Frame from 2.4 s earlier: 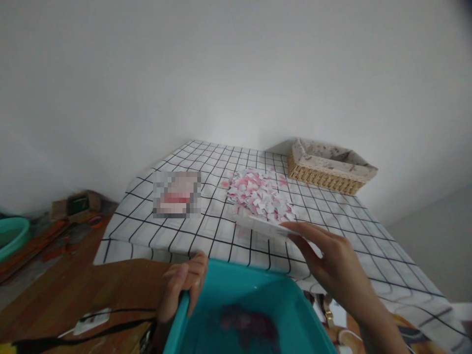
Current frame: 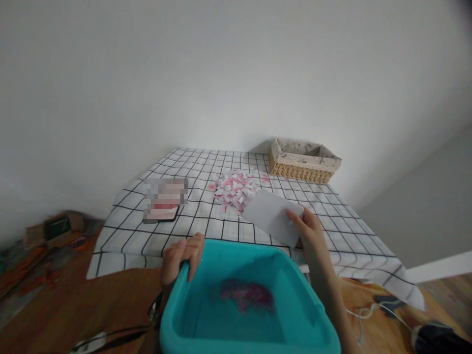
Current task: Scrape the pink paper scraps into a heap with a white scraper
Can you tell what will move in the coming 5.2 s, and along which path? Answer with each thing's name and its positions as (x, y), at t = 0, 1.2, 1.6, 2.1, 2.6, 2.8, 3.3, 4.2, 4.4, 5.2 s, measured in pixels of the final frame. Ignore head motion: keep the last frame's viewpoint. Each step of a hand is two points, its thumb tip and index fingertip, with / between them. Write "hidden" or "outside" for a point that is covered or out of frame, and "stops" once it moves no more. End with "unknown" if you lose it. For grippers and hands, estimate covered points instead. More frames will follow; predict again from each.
right hand: (288, 210)/(286, 213) (290, 209)/(291, 202) (299, 211)/(299, 203) (296, 212)/(294, 202) (302, 214)/(303, 209) (309, 216)/(312, 214) (287, 216)/(284, 211) (286, 214)/(280, 209) stops

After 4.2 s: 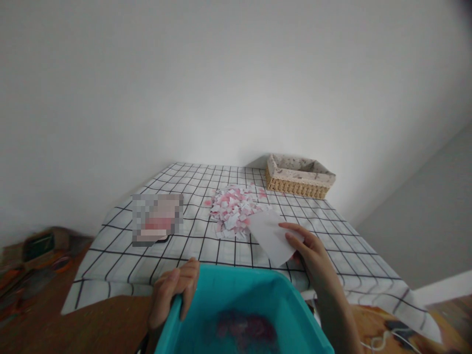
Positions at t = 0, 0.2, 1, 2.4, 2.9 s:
right hand: (285, 235)/(279, 228) (283, 235)/(276, 229) (284, 237)/(276, 229) (314, 250)/(315, 243) (321, 229)/(318, 221)

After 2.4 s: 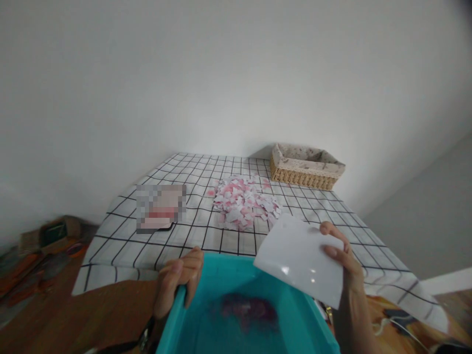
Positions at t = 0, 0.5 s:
right hand: (320, 240)/(321, 233) (328, 219)/(325, 211)

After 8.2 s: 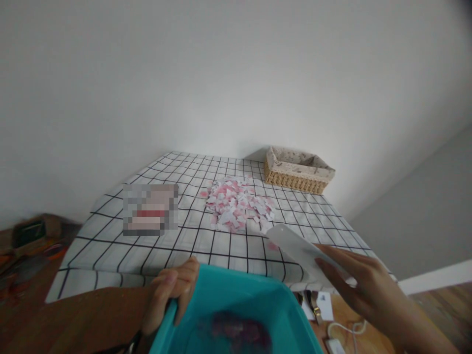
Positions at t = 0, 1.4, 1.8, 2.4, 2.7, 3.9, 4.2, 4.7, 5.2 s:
left hand: (179, 272)/(173, 330) (185, 284)/(187, 340) (183, 280)/(183, 338) (160, 272)/(167, 333) (170, 260)/(172, 312) (173, 262)/(174, 317) (172, 264)/(174, 320) (176, 263)/(178, 319) (175, 268)/(175, 323)
right hand: (323, 261)/(303, 248) (313, 343)/(281, 308) (332, 270)/(317, 265) (304, 251)/(286, 248) (278, 222)/(264, 220) (288, 213)/(278, 212) (289, 215)/(280, 215) (293, 221)/(283, 218) (291, 224)/(280, 221)

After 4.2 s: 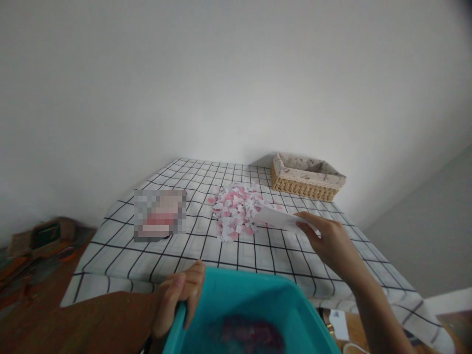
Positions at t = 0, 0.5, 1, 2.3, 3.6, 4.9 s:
right hand: (299, 224)/(290, 222) (303, 229)/(292, 226) (301, 233)/(290, 229) (308, 243)/(298, 241) (328, 228)/(322, 223) (257, 191)/(256, 184)

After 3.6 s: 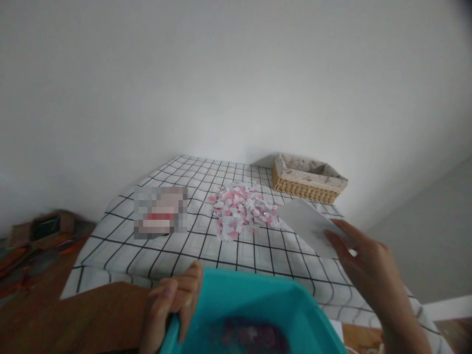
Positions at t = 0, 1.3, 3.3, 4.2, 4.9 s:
pile of pink and white paper scraps: (240, 209) (240, 209) (242, 221) (246, 217) (246, 219)
left hand: (175, 275)/(177, 340) (185, 248)/(179, 296) (193, 265)/(186, 320) unknown
right hand: (329, 231)/(323, 225) (258, 191)/(257, 184) (231, 198)/(218, 204) (246, 183)/(244, 177) (255, 192)/(249, 195)

